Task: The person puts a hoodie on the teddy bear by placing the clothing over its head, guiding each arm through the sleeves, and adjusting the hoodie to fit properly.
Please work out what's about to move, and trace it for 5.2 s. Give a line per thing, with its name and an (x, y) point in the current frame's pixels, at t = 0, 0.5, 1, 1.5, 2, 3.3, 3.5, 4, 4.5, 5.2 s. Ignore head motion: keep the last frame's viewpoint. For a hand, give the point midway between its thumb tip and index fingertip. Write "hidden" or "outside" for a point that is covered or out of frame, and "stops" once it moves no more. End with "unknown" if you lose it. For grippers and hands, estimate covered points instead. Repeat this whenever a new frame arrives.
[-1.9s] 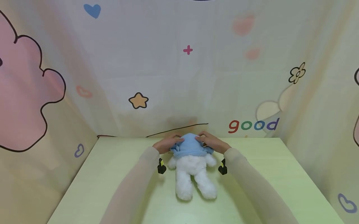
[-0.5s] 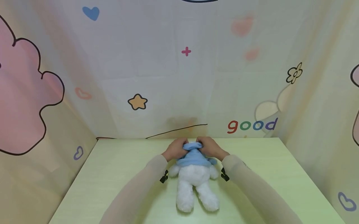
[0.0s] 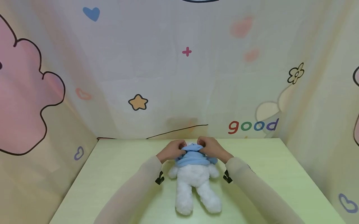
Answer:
white teddy bear: (194, 173) (193, 172) (194, 171) (193, 169) (195, 161) (191, 160) (192, 160) (191, 158) (188, 161) (192, 161)
light blue toy hoodie: (193, 156) (193, 154) (193, 153) (193, 152) (197, 147) (189, 146) (190, 146) (193, 138) (194, 145) (190, 148)
left hand: (187, 148) (189, 147) (186, 152) (188, 162) (190, 155) (181, 161) (184, 161) (185, 153) (189, 153) (179, 159)
right hand: (200, 146) (200, 145) (203, 154) (199, 163) (202, 161) (198, 147) (196, 146) (201, 146) (202, 152) (204, 148)

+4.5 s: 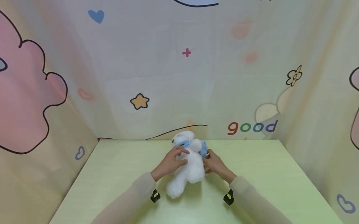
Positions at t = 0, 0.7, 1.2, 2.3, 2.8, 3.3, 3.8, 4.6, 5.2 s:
light blue toy hoodie: (194, 146) (190, 149) (191, 150) (192, 153) (190, 154) (190, 155) stops
left hand: (189, 153) (179, 159) (185, 157) (187, 161) (183, 159) (181, 162) (182, 162) (182, 164) (178, 161)

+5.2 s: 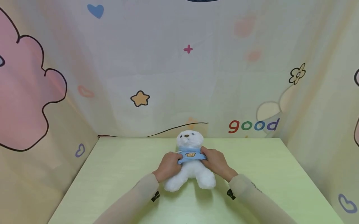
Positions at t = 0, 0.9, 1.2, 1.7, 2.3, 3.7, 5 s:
left hand: (179, 160) (179, 157) (179, 156) (181, 156) (180, 158) (206, 156) (206, 160)
right hand: (204, 156) (207, 153) (206, 153) (206, 156) (207, 152) (212, 151) (213, 154)

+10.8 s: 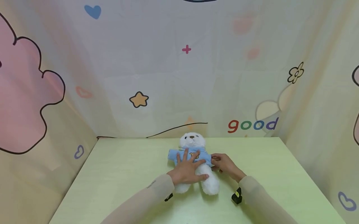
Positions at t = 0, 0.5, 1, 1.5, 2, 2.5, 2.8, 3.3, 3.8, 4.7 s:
right hand: (210, 156) (211, 158) (211, 155) (212, 152) (211, 154) (213, 149) (213, 150) (213, 150) (214, 145) (195, 155)

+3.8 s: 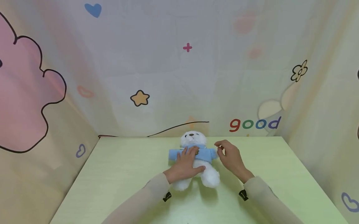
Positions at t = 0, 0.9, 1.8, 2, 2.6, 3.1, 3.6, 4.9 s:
left hand: (203, 154) (172, 149) (179, 150) (180, 152) (177, 149) (177, 154) (176, 149) (174, 152)
right hand: (215, 145) (196, 154) (192, 160) (191, 162) (190, 164) (189, 164) (189, 164) (192, 164)

